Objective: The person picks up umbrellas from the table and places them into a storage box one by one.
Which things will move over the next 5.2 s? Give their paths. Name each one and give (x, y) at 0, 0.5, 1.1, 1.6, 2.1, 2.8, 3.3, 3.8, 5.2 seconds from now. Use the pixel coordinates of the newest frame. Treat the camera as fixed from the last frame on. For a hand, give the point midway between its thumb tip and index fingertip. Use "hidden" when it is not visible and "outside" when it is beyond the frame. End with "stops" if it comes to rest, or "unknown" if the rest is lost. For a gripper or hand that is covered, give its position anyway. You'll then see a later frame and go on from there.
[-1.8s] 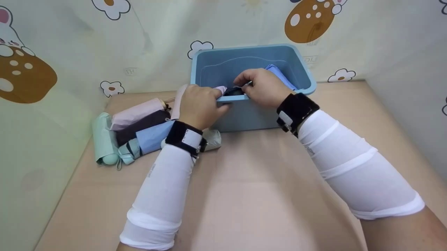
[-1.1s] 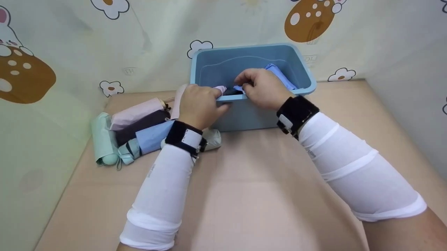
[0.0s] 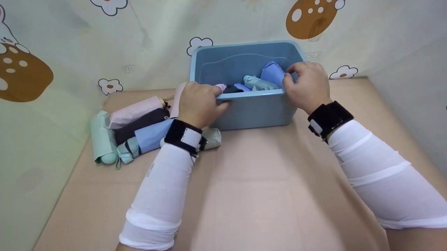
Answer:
pale grey-white folded umbrella: (209, 138) (209, 138) (209, 138) (209, 138) (209, 138) (209, 138) (194, 146) (208, 100) (218, 76)
left hand: (225, 100) (225, 99) (225, 98) (225, 98) (209, 95) (209, 130) (211, 143) (214, 106) (215, 79)
right hand: (284, 76) (289, 74) (293, 73) (300, 70) stops

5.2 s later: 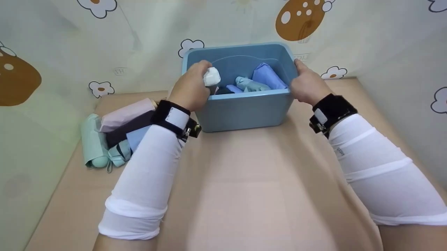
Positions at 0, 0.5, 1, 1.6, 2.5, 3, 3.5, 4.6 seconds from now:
pale grey-white folded umbrella: (209, 78) (212, 88) (215, 88) (205, 87) stops
teal umbrella in light blue sleeve: (138, 139) (138, 139) (138, 139) (138, 139) (138, 139) (146, 142) (147, 143) (150, 129)
left hand: (206, 80) (208, 87) (211, 84) (182, 108) (161, 133) (153, 136) (152, 142) (157, 128)

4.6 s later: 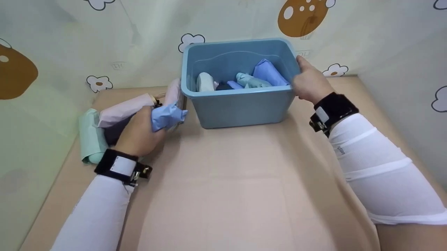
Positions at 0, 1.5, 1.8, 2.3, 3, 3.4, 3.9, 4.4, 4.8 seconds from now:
teal umbrella in light blue sleeve: (152, 123) (218, 83) (222, 80) (227, 74) stops
left hand: (157, 124) (215, 78) (221, 79) (223, 75) (227, 75) stops

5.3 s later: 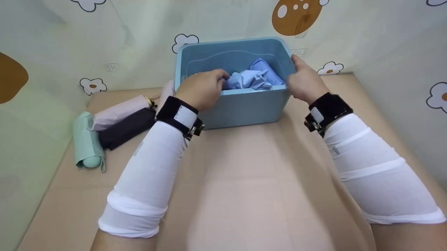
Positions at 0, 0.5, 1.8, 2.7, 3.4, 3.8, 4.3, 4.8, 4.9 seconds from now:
black folded umbrella: (127, 129) (127, 129) (131, 125) (138, 132) (141, 134) (147, 131) (150, 129) (160, 116) (163, 113)
left hand: (224, 80) (220, 84) (136, 125) (140, 136) (143, 136) (149, 135) (153, 132) (164, 118) (166, 115)

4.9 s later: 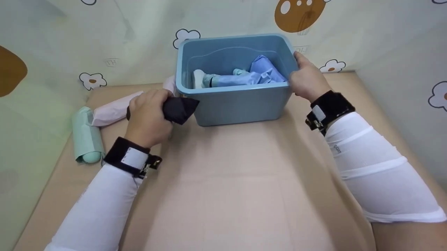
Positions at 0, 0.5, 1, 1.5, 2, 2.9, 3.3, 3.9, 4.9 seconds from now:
black folded umbrella: (164, 109) (176, 108) (176, 104) (175, 94) (197, 76) (212, 73) stops
left hand: (167, 112) (178, 107) (177, 102) (177, 93) (199, 77) (211, 72) stops

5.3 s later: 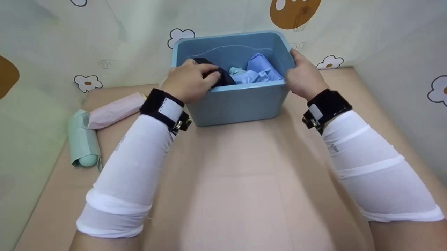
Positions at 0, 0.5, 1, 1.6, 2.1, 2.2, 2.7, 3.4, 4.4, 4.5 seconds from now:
left hand: (215, 73) (215, 78) (206, 79) (171, 92) (145, 112) (143, 115) (139, 125) (120, 114) (121, 115) unknown

